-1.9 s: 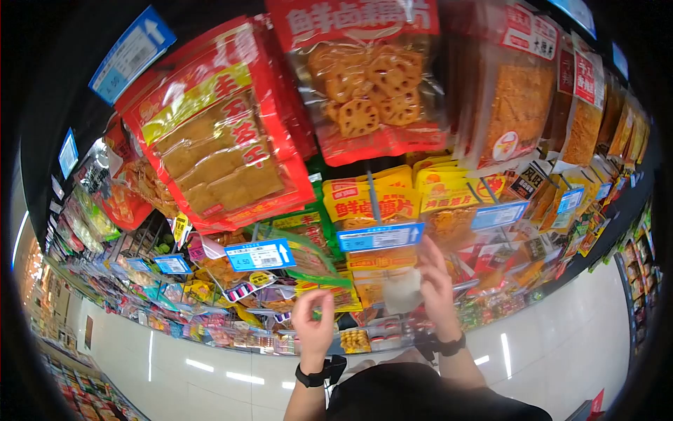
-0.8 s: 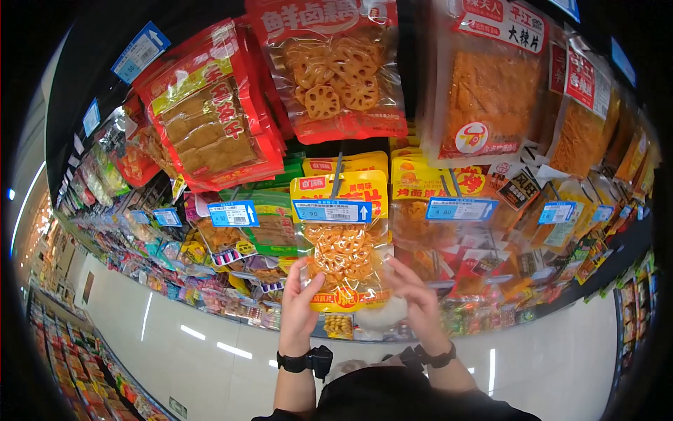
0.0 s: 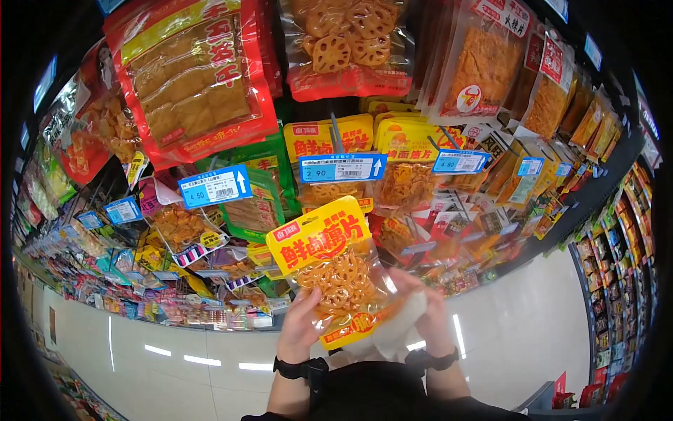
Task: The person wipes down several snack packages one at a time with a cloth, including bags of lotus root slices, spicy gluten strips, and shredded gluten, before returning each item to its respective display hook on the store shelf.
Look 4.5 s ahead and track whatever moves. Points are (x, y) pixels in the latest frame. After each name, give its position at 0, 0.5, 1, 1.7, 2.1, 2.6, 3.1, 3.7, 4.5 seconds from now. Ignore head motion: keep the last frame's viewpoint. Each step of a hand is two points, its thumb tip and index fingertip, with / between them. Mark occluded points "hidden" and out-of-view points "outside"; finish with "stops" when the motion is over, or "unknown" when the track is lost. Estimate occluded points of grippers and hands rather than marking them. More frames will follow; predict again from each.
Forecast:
white cloth: (397, 324) (374, 294) (355, 310) (360, 285) (340, 301) (341, 286) (346, 276) (353, 264) (348, 289)
yellow bag of lotus root slices: (332, 274) (319, 264) (313, 264) (315, 267) (309, 261) (317, 264) (328, 274) (346, 313) (300, 270)
left hand: (318, 291)/(323, 269) (309, 289)/(327, 268) (305, 290)/(319, 271) (303, 288)/(327, 272) (293, 286)/(313, 270) (288, 286)/(317, 268) (337, 317)/(330, 275) (360, 325)/(357, 297) (314, 306)/(302, 273)
right hand: (410, 302)/(397, 298) (365, 328)/(353, 324) (351, 323)/(341, 317) (364, 303)/(352, 297) (340, 323)/(326, 322) (343, 305)/(330, 304) (354, 293)/(343, 286) (356, 281)/(344, 276) (353, 310)/(343, 307)

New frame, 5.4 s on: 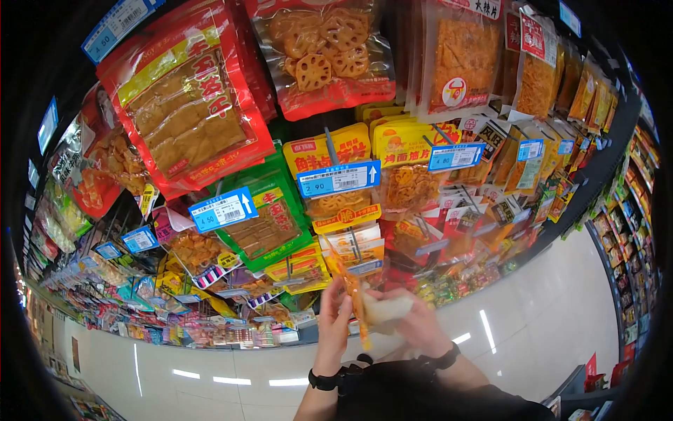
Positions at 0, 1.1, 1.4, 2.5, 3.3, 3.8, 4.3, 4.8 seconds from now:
white cloth: (385, 310) (354, 312) (364, 320) (355, 293) (347, 304) (417, 280) (381, 260) (375, 241)
yellow bag of lotus root slices: (351, 295) (337, 284) (327, 290) (334, 294) (330, 291) (354, 285) (347, 249) (339, 230)
blue 2.90 price tag: (340, 180) (340, 180) (340, 180) (340, 180) (340, 180) (340, 180) (340, 180) (336, 158)
left hand: (354, 299)/(334, 278) (311, 304)/(344, 288) (294, 308)/(334, 285) (317, 307)/(340, 292) (339, 310)/(356, 297) (350, 296)/(319, 270) (344, 268)/(303, 247) (339, 252)/(289, 232)
right hand: (393, 308)/(383, 296) (363, 327)/(351, 325) (369, 333)/(357, 337) (360, 310)/(349, 307) (358, 321)/(346, 319) (428, 275)/(415, 271) (404, 220)/(374, 204) (403, 193)/(370, 208)

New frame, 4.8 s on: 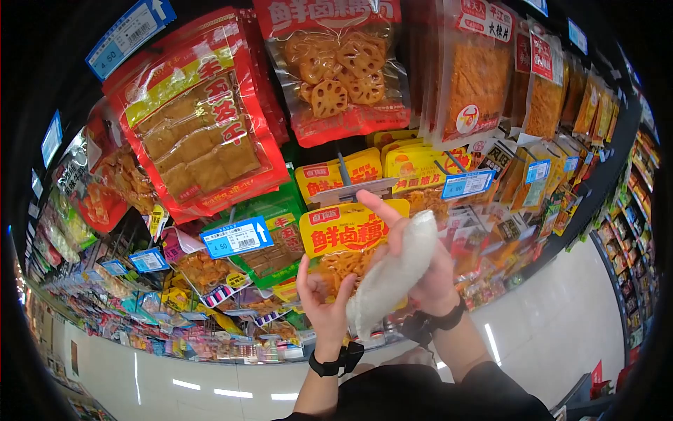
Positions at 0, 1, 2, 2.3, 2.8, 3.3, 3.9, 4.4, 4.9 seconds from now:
white cloth: (392, 274) (388, 286) (451, 247) (458, 247) (480, 254) (506, 276) (486, 337) (486, 332) (500, 294)
yellow bag of lotus root slices: (352, 257) (349, 234) (354, 222) stops
yellow-topped bag of gluten slices: (423, 184) (423, 184) (423, 184) (423, 184) (445, 215) (463, 235) (458, 299) (458, 289) (455, 284)
blue 2.90 price tag: (353, 191) (351, 192) (354, 210) stops
left hand: (351, 278)/(302, 258) (345, 245)/(301, 223) (421, 241)/(401, 224) (425, 227)/(392, 216) (455, 247)/(436, 232) (468, 270)/(455, 252) (450, 333)/(449, 315) (424, 331)/(450, 302) (424, 317)/(449, 284)
right hand: (420, 226)/(388, 241) (414, 241)/(390, 270) (467, 225)/(453, 219) (469, 230)/(457, 222) (488, 234)/(478, 235) (515, 252)/(503, 250) (484, 353)/(478, 353) (487, 356)/(483, 357) (502, 311)/(501, 307)

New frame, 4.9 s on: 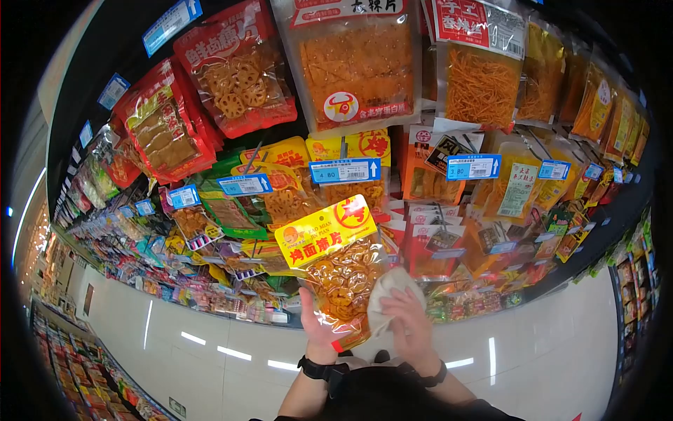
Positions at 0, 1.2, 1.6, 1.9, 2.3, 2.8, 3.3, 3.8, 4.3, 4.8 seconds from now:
white cloth: (393, 298) (369, 271) (369, 272) (336, 278) (344, 268) (336, 249) (340, 250) (333, 249) (341, 238) (347, 256)
yellow-topped bag of gluten slices: (339, 269) (337, 251) (334, 248) (323, 238) (321, 243) (316, 251) (320, 255) (332, 253) (338, 253) (321, 249)
left hand: (298, 288)/(338, 268) (305, 272)/(337, 263) (305, 265)/(334, 254) (301, 258)/(330, 251) (294, 262)/(322, 254) (289, 263)/(325, 256) (282, 255)/(332, 253) (294, 249)/(336, 246) (297, 248)/(339, 247) (284, 248)/(325, 240)
right hand: (393, 318)/(386, 311) (361, 294)/(353, 286) (365, 294)/(354, 289) (332, 305)/(320, 300) (344, 289)/(331, 282) (343, 265)/(332, 259) (337, 268)/(328, 262) (325, 272)/(318, 266) (337, 257)/(328, 254) (349, 278)/(340, 277)

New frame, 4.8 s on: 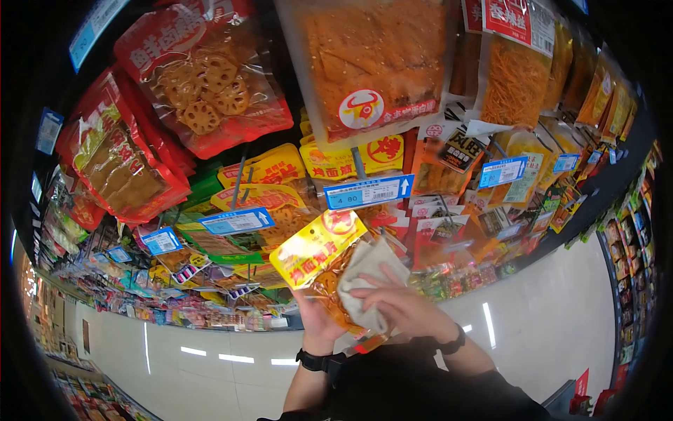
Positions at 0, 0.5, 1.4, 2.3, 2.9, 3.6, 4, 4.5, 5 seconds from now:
white cloth: (371, 282) (392, 304) (462, 269) (397, 300) (386, 302) (383, 295) (375, 284) (370, 285) (408, 298)
yellow-topped bag of gluten slices: (339, 277) (363, 289) (378, 266) (366, 252) (371, 258) (363, 271) (371, 276) (340, 274) (367, 280)
left hand: (294, 281)/(337, 261) (363, 287)/(376, 271) (360, 277)/(376, 263) (344, 273)/(370, 258) (338, 278)/(370, 266) (383, 328)/(385, 293) (377, 335)/(388, 317) (344, 316)/(352, 286) (375, 309)/(347, 261)
right hand: (378, 306)/(368, 307) (403, 308)/(394, 303) (477, 276)/(468, 265) (396, 330)/(387, 328) (386, 327)/(378, 325) (396, 310)/(382, 314) (382, 310)/(366, 312) (381, 307)/(367, 304) (411, 301)/(405, 288)

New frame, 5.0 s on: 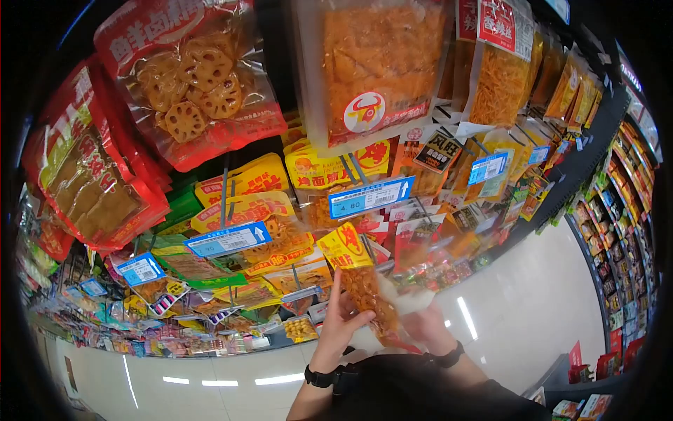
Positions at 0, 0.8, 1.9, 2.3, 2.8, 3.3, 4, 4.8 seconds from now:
white cloth: (408, 300) (459, 251) (429, 257) (431, 258) (424, 265) (416, 268) (460, 254) (442, 277)
yellow-topped bag of gluten slices: (364, 288) (368, 265) (358, 236) (358, 229) (355, 229) (356, 202) stops
blue 4.80 price tag: (370, 197) (370, 197) (372, 179) (377, 179) (370, 198) stops
left hand: (377, 316)/(339, 272) (356, 289)/(339, 274) (345, 262)/(331, 253) (344, 260)/(331, 247) (344, 250)/(328, 238) (413, 287)/(393, 262) (439, 263)/(452, 257) (436, 267)/(416, 259)
right hand: (412, 302)/(403, 290) (472, 217)/(456, 230) (441, 205)/(418, 238) (451, 215)/(411, 234) (442, 223)/(408, 214) (435, 246)/(417, 238) (476, 249)/(473, 232) (441, 263)/(453, 254)

